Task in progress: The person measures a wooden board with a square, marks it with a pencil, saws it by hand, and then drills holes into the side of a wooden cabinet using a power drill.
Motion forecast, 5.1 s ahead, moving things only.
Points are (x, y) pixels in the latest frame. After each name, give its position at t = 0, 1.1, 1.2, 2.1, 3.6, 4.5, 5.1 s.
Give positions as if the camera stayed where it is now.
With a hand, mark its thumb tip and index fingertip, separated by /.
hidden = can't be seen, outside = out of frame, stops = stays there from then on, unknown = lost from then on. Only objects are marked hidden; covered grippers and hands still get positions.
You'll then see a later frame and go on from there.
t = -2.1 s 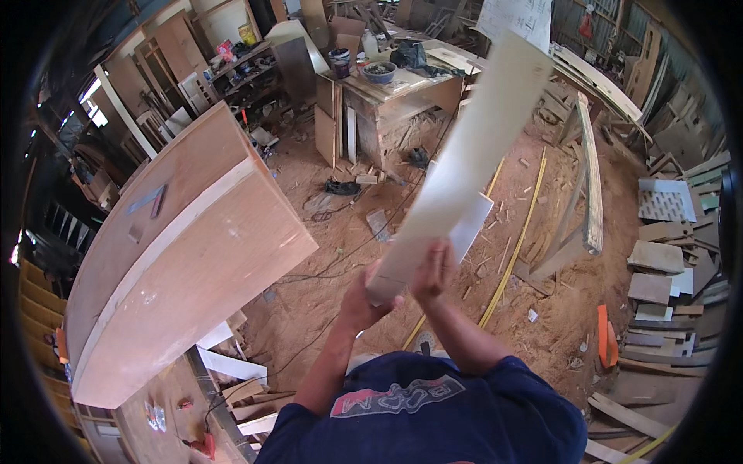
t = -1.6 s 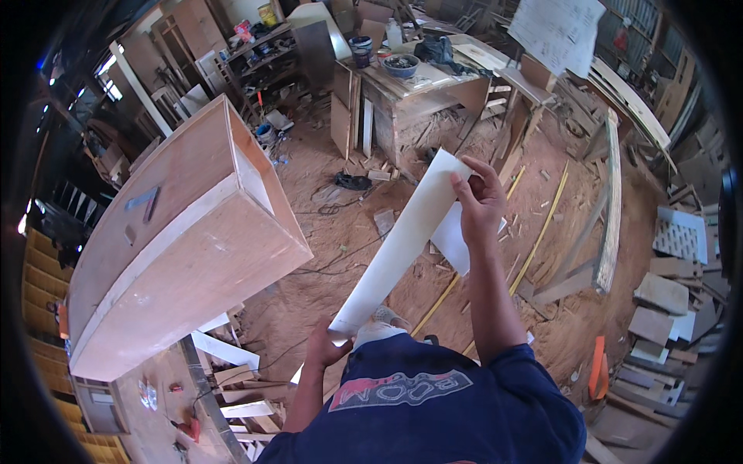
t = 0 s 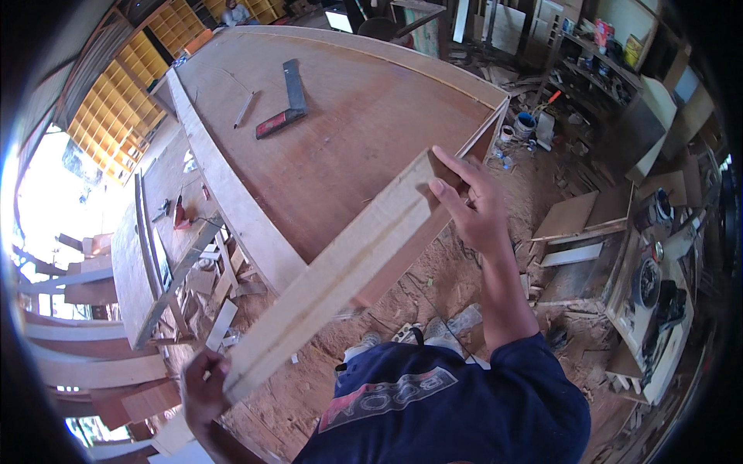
long pale wooden board: (313, 296) (374, 223) (379, 217) (383, 210) (345, 247) (308, 284) (271, 323)
left hand: (224, 364)/(222, 367) (321, 312)/(309, 271) (322, 312)/(311, 273) (318, 311)/(309, 275) (318, 302)/(310, 273) (324, 297)/(313, 282) (329, 297)/(316, 279)
right hand: (441, 180)/(439, 166) (485, 140)/(490, 116) (481, 142)/(487, 116) (480, 129)/(476, 109) (491, 115)/(481, 104) (499, 112)/(490, 99) (342, 111)/(338, 103)

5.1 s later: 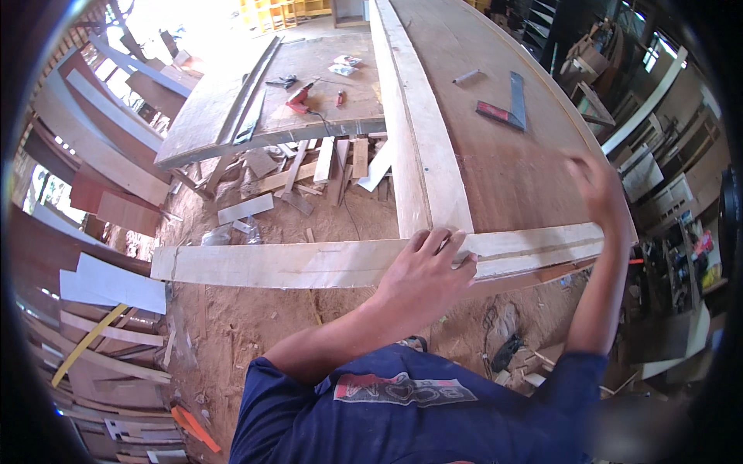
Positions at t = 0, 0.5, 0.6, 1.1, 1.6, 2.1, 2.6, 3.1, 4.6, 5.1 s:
long pale wooden board: (389, 262) (375, 275) (368, 274) (435, 261) (461, 255) (467, 255) (466, 258) (468, 258) (497, 247) (499, 266)
try square with red and black handle: (515, 114) (515, 114) (515, 114) (515, 114) (515, 114) (515, 114) (515, 114) (515, 114) (563, 266) (528, 304)
clear marking pen: (467, 77) (463, 81) (472, 90) (555, 214) (553, 247) (527, 266) (527, 258) (527, 258) (566, 313) (480, 328)
left hand: (467, 283)/(469, 261) (461, 293)/(475, 271) (459, 293)/(473, 271) (465, 293)/(473, 266) (461, 288)/(467, 268) (463, 286)/(468, 266) (459, 286)/(466, 267) (459, 286)/(467, 265) (473, 242)/(493, 234) (481, 245)/(516, 237)
right hand: (572, 164)/(568, 154) (471, 81)/(462, 73) (451, 74)/(448, 66) (590, 169)/(535, 189) (538, 233)/(529, 244) (505, 274)/(500, 273) (504, 269)/(498, 273) (503, 269)/(497, 273) (525, 309)/(552, 264) (458, 317)/(488, 292)

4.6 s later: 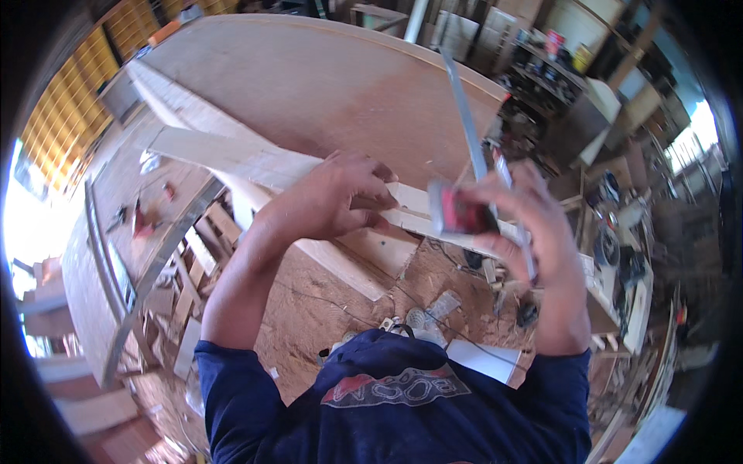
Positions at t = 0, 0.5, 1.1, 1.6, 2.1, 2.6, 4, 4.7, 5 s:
long pale wooden board: (401, 209) (416, 220) (422, 215) (452, 198) (463, 191) (466, 188) (461, 181) stops
try square with red and black handle: (476, 180) (472, 228) (433, 209) (460, 193) (457, 194) (460, 188) (463, 187) stops
clear marking pen: (514, 215) (454, 281) (428, 265) (505, 249) (505, 236) (506, 229) (516, 227) (491, 194) (509, 173)
left hand: (378, 224)/(388, 202) (385, 219)/(407, 186) (375, 220)/(407, 196) (413, 195)/(439, 180) (415, 201)/(453, 188) (415, 200)/(451, 190) (422, 200)/(452, 192) stops
right hand: (477, 241)/(469, 191) (428, 292)/(432, 254) (402, 256)/(423, 220) (471, 250)/(502, 225) (477, 236)/(504, 211) (478, 232)/(502, 208) (486, 217)/(506, 199) (486, 185)/(487, 185) (494, 169)/(495, 177)

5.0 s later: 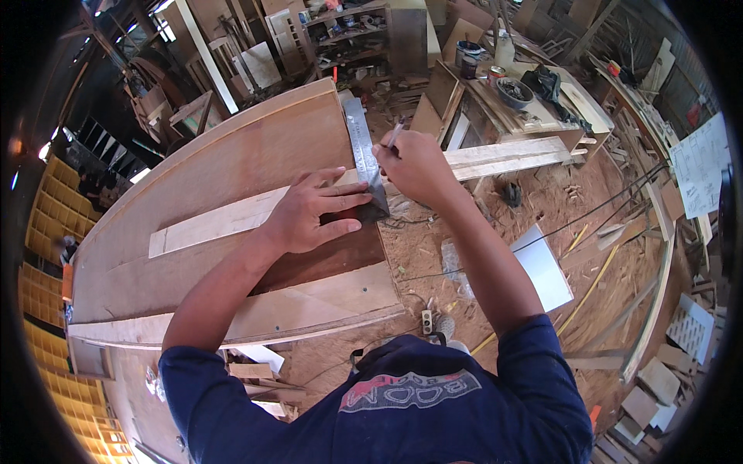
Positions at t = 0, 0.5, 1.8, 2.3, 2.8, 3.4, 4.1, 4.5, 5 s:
long pale wooden board: (362, 186) (362, 186) (376, 180) (389, 226) (368, 246) (212, 365) outside outside outside
try square with red and black handle: (371, 183) (370, 186) (370, 186) (324, 186) (311, 192) (311, 192) (311, 192) (311, 192) hidden
clear marking pen: (391, 142) (397, 134) (431, 169) (432, 205) (417, 228) (328, 245) hidden hidden hidden
left hand: (355, 228)/(368, 198) (353, 228)/(366, 198) (352, 228)/(361, 198) (288, 217)/(299, 192) (289, 323)/(287, 256) (233, 397)/(192, 379) outside outside outside
right hand: (378, 152)/(384, 154) (380, 144)/(388, 150) (416, 203)/(422, 158) (421, 247)/(418, 201) (398, 277)/(391, 218) (333, 249)/(338, 228) (334, 204)/(342, 184) (314, 394)/(313, 386) outside

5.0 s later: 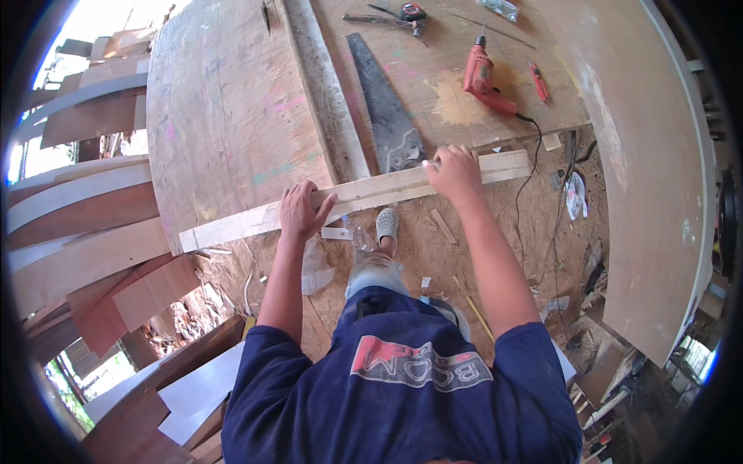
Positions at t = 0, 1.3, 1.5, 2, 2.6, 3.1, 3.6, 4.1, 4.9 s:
long pale wooden board: (354, 195) (325, 171) (332, 167) (332, 159) (327, 160) (329, 158) (330, 159) (332, 157) (323, 160)
hand saw: (389, 114) (366, 134) (374, 141) (333, 217) (334, 236) (336, 233) (337, 229) (343, 232) (339, 242)
left hand: (335, 198)/(316, 195) (322, 159)/(306, 169) (327, 151)/(320, 161) (335, 147)/(325, 160) (338, 143)/(330, 155) (338, 143)/(331, 154) (327, 139)/(328, 154) (328, 138)/(328, 151) (320, 139)/(319, 157)
right hand: (426, 160)/(435, 154) (413, 219)/(443, 171) (409, 220)/(431, 189) (355, 297)/(382, 262) (361, 298)/(379, 271) (360, 297)/(378, 268) (361, 294)/(378, 264) (366, 301)/(382, 272) (360, 315)/(379, 286)

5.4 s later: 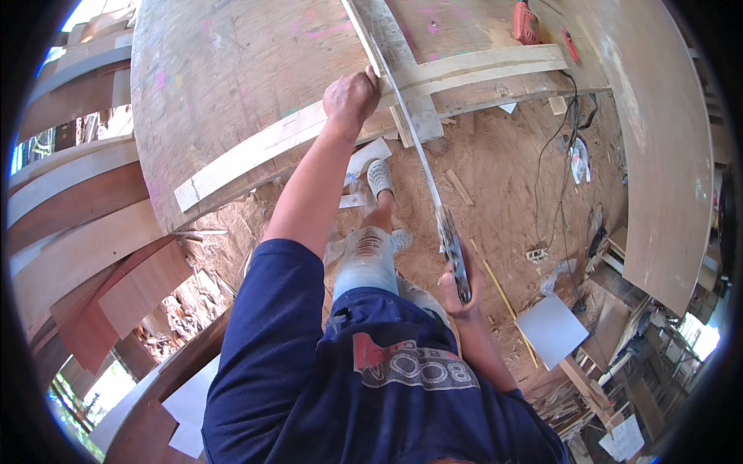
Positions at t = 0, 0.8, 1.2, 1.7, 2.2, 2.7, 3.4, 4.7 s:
long pale wooden board: (371, 95) (376, 91) (372, 91) (366, 93) (365, 91) (371, 91) (364, 89) (415, 90)
hand saw: (430, 180) (409, 136) (409, 135) (410, 128) (409, 119) (405, 112) (407, 140) outside
left hand: (372, 68)/(364, 92) (368, 69)/(357, 93) (371, 69)/(359, 94) (372, 69)/(362, 93) (370, 70)/(360, 95) (369, 69)/(358, 94) (359, 68)/(348, 93) (435, 115)/(433, 90)
right hand: (444, 271)/(455, 238) (427, 241)/(443, 202) (435, 234)/(446, 198) (438, 228)/(447, 193) (438, 224)/(447, 190) (437, 215)/(444, 182) (445, 245)/(452, 209) (448, 50)/(458, 20)

